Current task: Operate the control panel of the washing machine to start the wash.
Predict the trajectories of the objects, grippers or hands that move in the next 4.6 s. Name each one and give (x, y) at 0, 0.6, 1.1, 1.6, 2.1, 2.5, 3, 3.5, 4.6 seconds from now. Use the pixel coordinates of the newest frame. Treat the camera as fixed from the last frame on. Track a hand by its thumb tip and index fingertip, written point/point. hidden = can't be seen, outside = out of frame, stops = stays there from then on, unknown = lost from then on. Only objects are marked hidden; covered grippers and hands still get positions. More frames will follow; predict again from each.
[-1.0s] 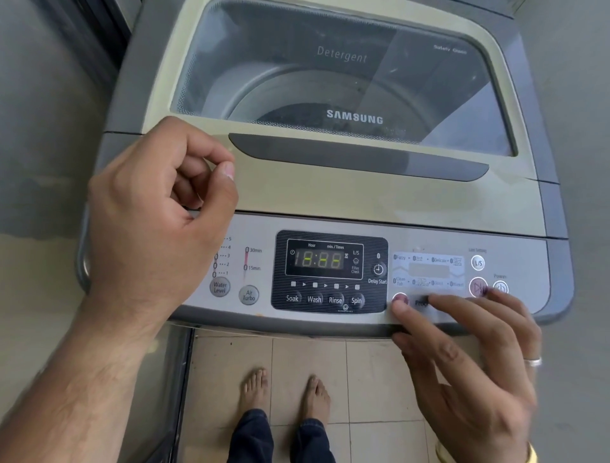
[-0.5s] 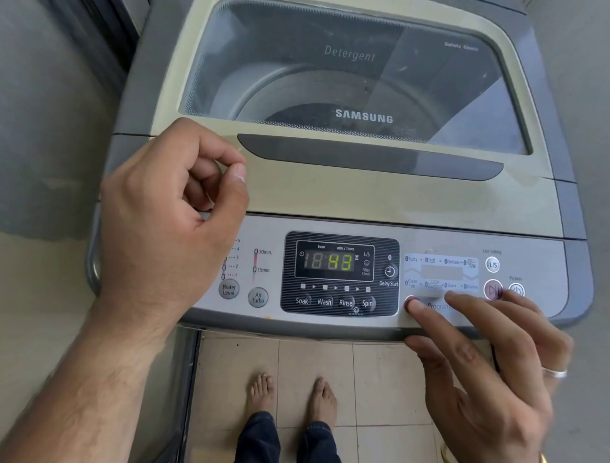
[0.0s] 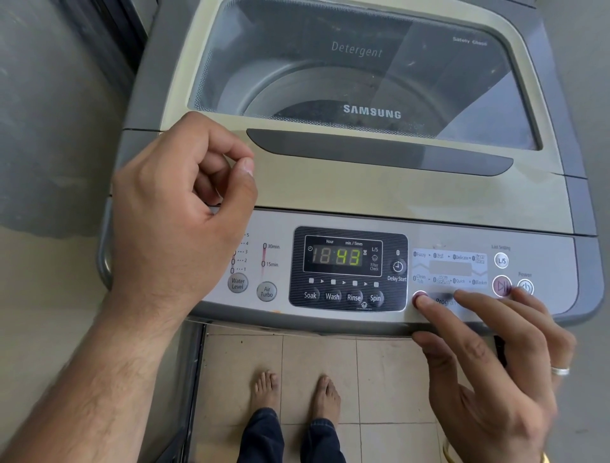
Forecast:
left hand: (233, 160)/(235, 167) (243, 158)/(244, 166) (248, 155)/(249, 163) (256, 154)/(257, 161) (240, 147)/(244, 155) (234, 145)/(235, 153) (212, 153)/(217, 162) (211, 152)/(213, 162) (243, 161)/(238, 161)
right hand: (430, 317)/(435, 298) (363, 351)/(347, 330) (363, 326)/(379, 293) (371, 328)/(382, 298) (297, 321)/(280, 280) (289, 318)/(264, 276) (268, 319)/(234, 271) (259, 314)/(231, 268) (454, 324)/(529, 283)

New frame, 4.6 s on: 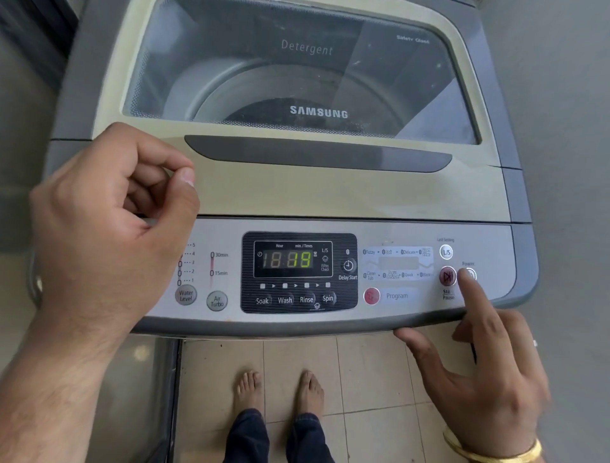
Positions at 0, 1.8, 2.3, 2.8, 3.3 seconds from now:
left hand: (177, 172)/(174, 172) (194, 164)/(201, 167) (189, 177)/(189, 179) (200, 182)/(201, 185) (189, 161)/(191, 176)
right hand: (404, 320)/(469, 276) (409, 317)/(463, 278) (409, 317)/(460, 278) (416, 322)/(447, 277) (400, 316)/(399, 280)

